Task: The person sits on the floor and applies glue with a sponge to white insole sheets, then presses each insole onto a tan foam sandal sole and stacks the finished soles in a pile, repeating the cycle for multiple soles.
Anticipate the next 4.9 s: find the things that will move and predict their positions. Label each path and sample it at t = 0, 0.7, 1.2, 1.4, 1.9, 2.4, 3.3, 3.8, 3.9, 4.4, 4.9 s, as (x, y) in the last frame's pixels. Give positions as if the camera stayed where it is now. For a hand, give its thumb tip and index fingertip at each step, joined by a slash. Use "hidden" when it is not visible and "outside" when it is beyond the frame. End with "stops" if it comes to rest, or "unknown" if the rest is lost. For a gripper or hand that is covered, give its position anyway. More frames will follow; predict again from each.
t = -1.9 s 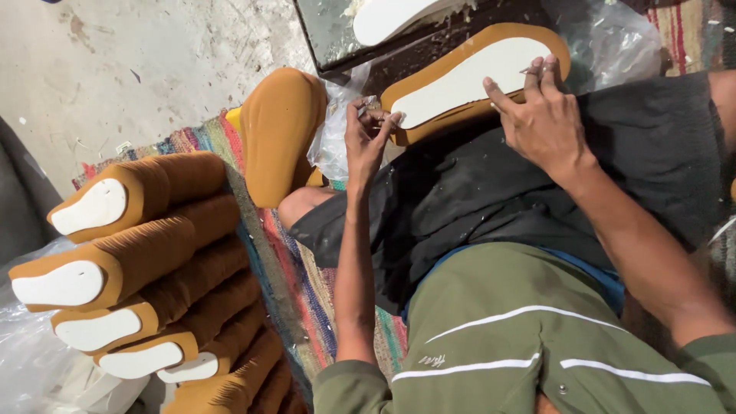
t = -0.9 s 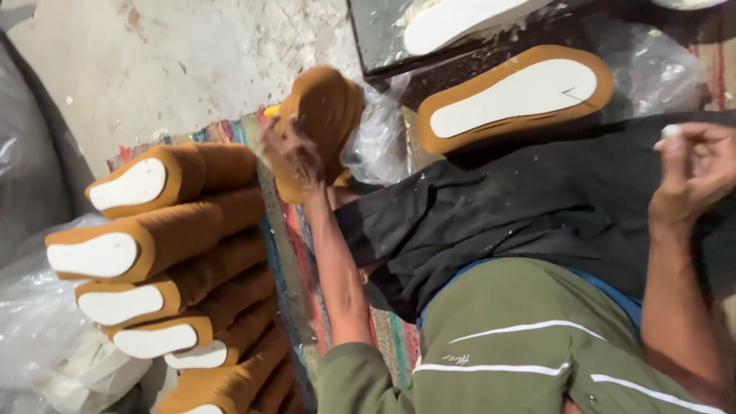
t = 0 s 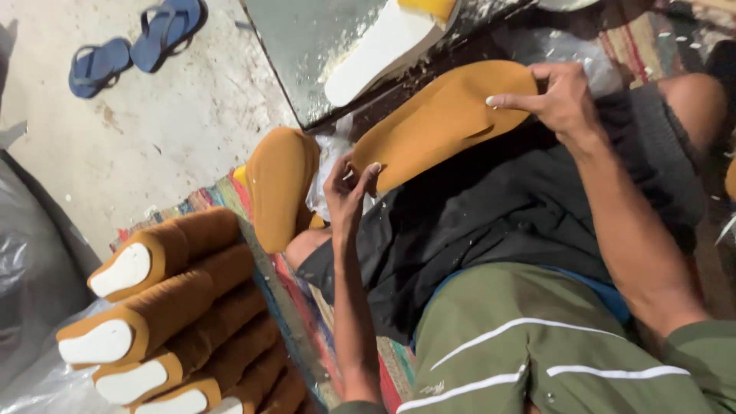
yellow glue sponge: (428, 7) outside outside outside outside outside outside (319, 86) (360, 126) (380, 80) outside
white insole sheet: (379, 52) (379, 52) (379, 52) (379, 52) (379, 52) (379, 52) (379, 52) (379, 52) (379, 52) (379, 52) (329, 98)
tan foam sandal sole: (443, 124) (444, 124) (440, 145) stops
left hand: (376, 163)/(365, 148) (373, 157)/(364, 151) (346, 108)/(337, 97) (343, 112)/(337, 102) (336, 115)/(341, 96) (338, 114)/(340, 95) (333, 125)/(346, 101) outside (405, 9)/outside (345, 116)/(346, 94) (276, 153)/(262, 140)
right hand: (496, 99)/(505, 85) (503, 88)/(524, 71) unknown

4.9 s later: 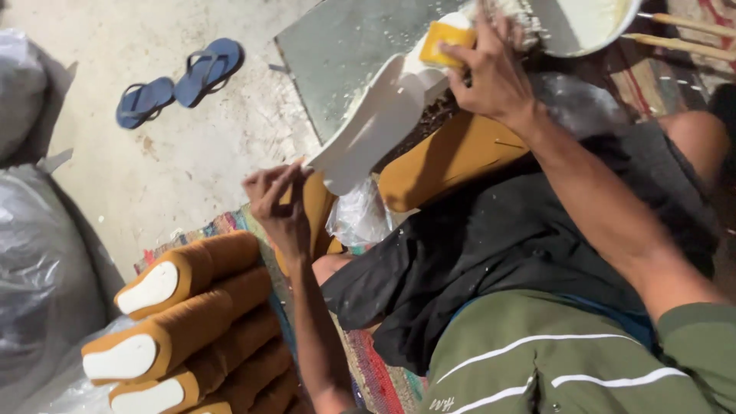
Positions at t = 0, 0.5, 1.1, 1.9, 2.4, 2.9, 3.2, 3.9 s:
white insole sheet: (362, 121) (306, 101) (251, 160) (414, 197) (448, 153) (442, 147) stops
white insole sheet: (379, 147) (376, 118) (358, 89) (351, 105) stops
left hand: (308, 172)/(298, 160) (292, 140)/(287, 137) (258, 221)/(251, 218) (354, 233)/(353, 229) (385, 185)/(359, 168) (390, 177)/(368, 164) (391, 179)/(370, 165) (386, 179)/(370, 158)
right hand: (450, 70)/(444, 55) (402, 132)/(391, 113) (401, 86)/(390, 74) (478, 169)/(476, 146) (516, 123)/(525, 103) (502, 138)/(496, 137) (467, 169)/(459, 145) (460, 171)/(460, 143)

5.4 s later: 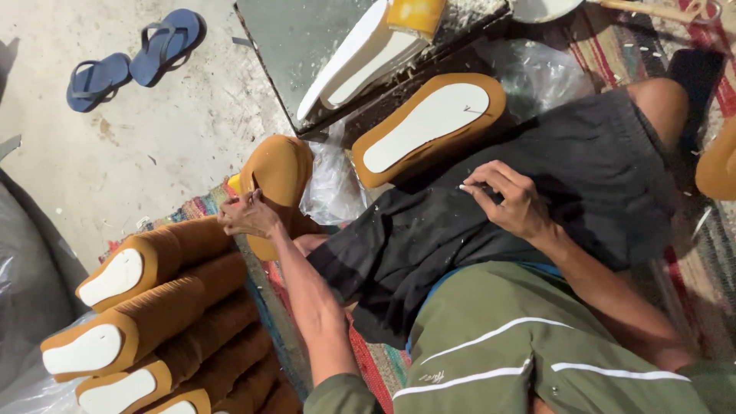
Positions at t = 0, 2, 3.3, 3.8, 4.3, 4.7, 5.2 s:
yellow glue sponge: (414, 14) (411, 13) (562, 97) (564, 103) (560, 102) outside outside
white insole sheet: (343, 60) (342, 62) (404, 34) (394, 58) stops
tan foam sandal sole: (273, 190) (436, 138) stops
left hand: (260, 190)/(254, 195) (312, 127)/(307, 108) (372, 94)/(349, 56) (428, 67)/outside (368, 120)/(331, 49) (354, 132)/(348, 115) (345, 134)/(350, 124)
right hand: (469, 189)/(474, 182) (416, 40)/outside (587, 102)/(579, 91) (588, 110)/(582, 95) (583, 112)/(580, 85) outside outside

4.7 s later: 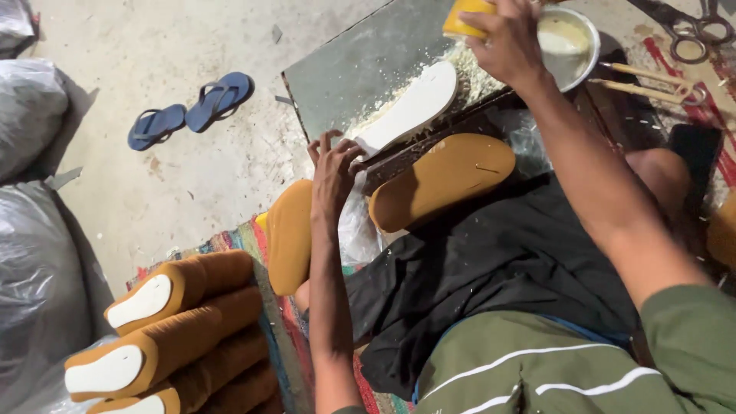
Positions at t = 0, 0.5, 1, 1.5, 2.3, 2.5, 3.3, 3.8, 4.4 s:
yellow glue sponge: (469, 17) (553, 26) (531, 52) (477, 56) (446, 51) (457, 25) (416, 127) (484, 87) (415, 87)
white insole sheet: (408, 108) (408, 108) (408, 108) (408, 108) (408, 108) (408, 108) (408, 108) (408, 108) (331, 173)
left hand: (367, 166)/(363, 151) (359, 167)/(364, 159) (356, 166)/(362, 158) (358, 160)/(365, 153) (356, 167)/(369, 156) (360, 160)/(364, 149) (367, 145)/(372, 116) (361, 164)/(363, 150) (294, 211)/(281, 201)
right hand: (477, 43)/(473, 21) (555, 56)/(551, 41) (551, 59)/(546, 39) (471, 76)/(463, 75) (452, 75)/(438, 68) (456, 58)/(447, 44) (416, 150)/(408, 139) (497, 112)/(494, 89) (426, 123)/(425, 94)

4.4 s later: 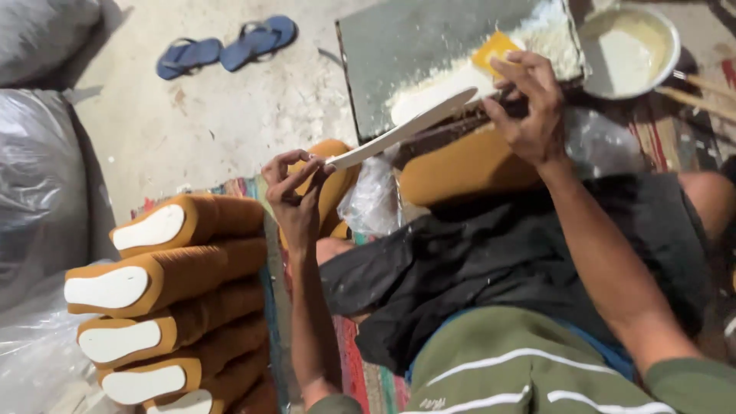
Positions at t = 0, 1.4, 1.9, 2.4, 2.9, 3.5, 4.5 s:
white insole sheet: (403, 130) (476, 177) (478, 149) (478, 149) (480, 151) (482, 146) (483, 139)
black cloth: (500, 247) (500, 247) (500, 247) (500, 247) (500, 247) (500, 247) (511, 272)
left hand: (331, 169)/(321, 156) (406, 211)/(402, 203) (407, 171)/(382, 150) (416, 167)/(397, 149) (415, 166)/(396, 149) (403, 175)/(388, 149) (371, 260)/(354, 258)
right hand: (488, 98)/(495, 66) (542, 173)/(546, 162) (540, 139)/(560, 118) (541, 141)/(543, 140) (519, 173)/(489, 146) (527, 173)/(513, 145) (594, 224)/(605, 229)

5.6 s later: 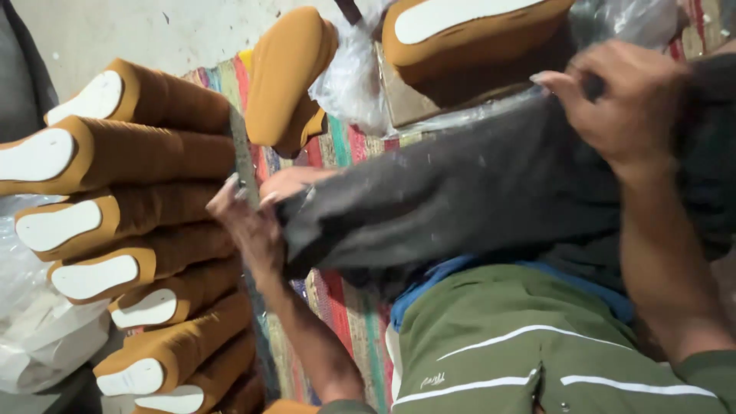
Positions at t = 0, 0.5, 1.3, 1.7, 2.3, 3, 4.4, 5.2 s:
black cloth: (489, 195) (473, 116) (466, 95) (471, 92) (479, 102) (473, 96) (496, 94) (497, 96)
left hand: (266, 197)/(233, 183) (308, 162)/(291, 154) (388, 142)/(367, 121) (401, 143)/(383, 123) (386, 155)/(369, 136) (380, 65)/(357, 36) (374, 98)/(347, 92) (374, 93)/(348, 87)
right hand: (553, 84)/(589, 78) (473, 139)/(477, 114) (432, 116)/(433, 113) (428, 128)/(428, 120) (439, 139)/(436, 136) (430, 64)/(428, 43) (408, 140)/(410, 116) (409, 151)/(406, 124)

